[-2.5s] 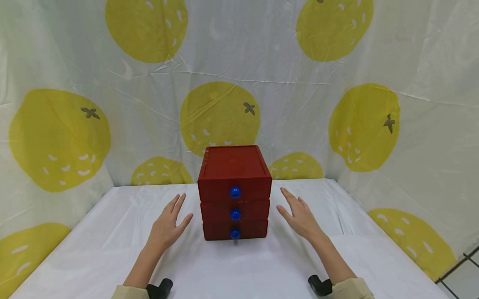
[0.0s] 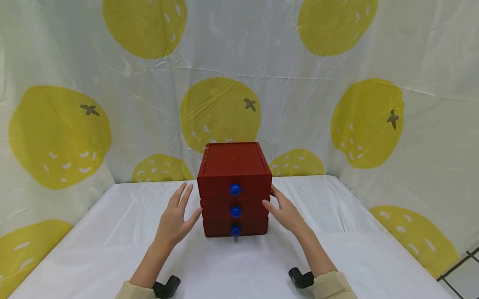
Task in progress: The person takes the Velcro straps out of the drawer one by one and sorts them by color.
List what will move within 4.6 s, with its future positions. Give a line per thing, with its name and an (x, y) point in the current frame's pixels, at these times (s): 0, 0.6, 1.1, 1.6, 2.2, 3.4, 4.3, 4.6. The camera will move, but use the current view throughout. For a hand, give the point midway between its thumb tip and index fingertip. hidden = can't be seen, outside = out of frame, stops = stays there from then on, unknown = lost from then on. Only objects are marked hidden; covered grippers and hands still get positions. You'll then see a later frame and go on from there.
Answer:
left hand: (200, 199) (201, 196) (203, 196) (211, 198) (222, 199) (226, 203) (230, 202) (231, 202)

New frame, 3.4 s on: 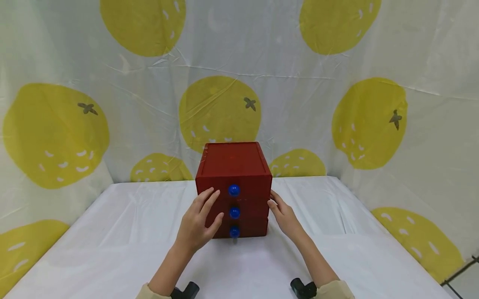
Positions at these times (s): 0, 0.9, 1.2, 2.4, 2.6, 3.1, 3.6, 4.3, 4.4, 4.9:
left hand: (225, 204) (229, 203) (230, 203) (237, 198) (239, 198) (240, 198) (240, 198) (243, 196) stops

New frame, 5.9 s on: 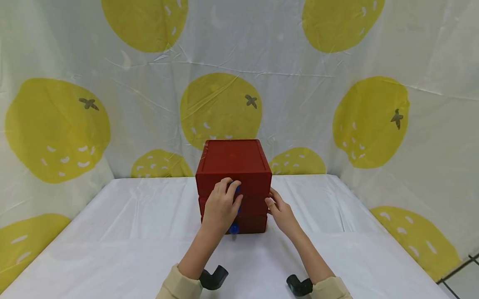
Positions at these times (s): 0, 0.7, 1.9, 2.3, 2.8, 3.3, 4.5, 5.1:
red top drawer with blue knob: (234, 183) (234, 183) (235, 189) (235, 195) (234, 200) (235, 202) (236, 213) (235, 213)
left hand: (246, 191) (245, 190) (245, 196) (245, 203) (246, 210) (246, 213) (248, 223) (246, 224)

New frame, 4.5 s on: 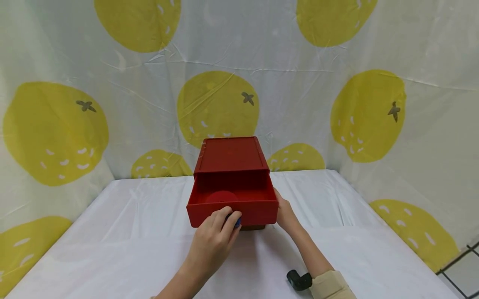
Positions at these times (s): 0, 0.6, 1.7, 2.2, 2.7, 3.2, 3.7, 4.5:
left hand: (244, 220) (243, 221) (248, 223) (245, 213) (238, 199) (234, 190) (232, 184) (233, 185)

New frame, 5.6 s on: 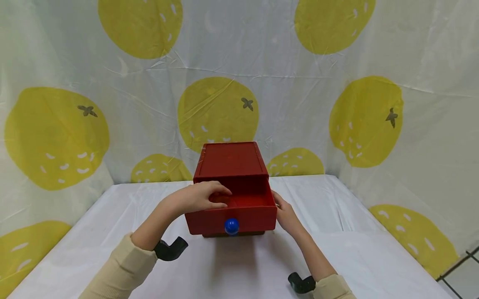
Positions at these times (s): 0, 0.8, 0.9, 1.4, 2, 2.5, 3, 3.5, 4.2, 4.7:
red Velcro strap roll: (221, 202) (221, 202) (221, 202) (219, 198) (221, 197) (225, 198) (228, 196) (225, 191) (218, 184) (210, 178)
left hand: (234, 202) (230, 205) (231, 206) (233, 206) (235, 204) (236, 202) (237, 195) (234, 186) (226, 177) (218, 172)

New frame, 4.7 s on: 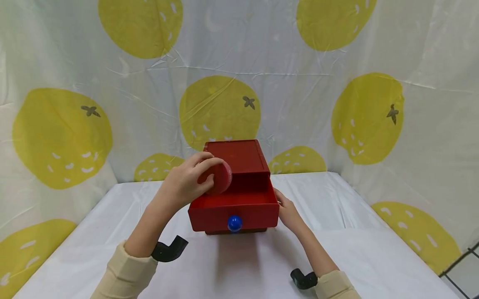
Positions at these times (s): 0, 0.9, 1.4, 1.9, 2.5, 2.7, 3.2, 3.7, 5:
red Velcro strap roll: (215, 177) (190, 177) (173, 181) (167, 192) (160, 197) (156, 198) (150, 202) (148, 206) (155, 214)
left hand: (222, 170) (194, 170) (175, 176) (169, 186) (162, 191) (158, 192) (153, 196) (150, 199) (157, 210)

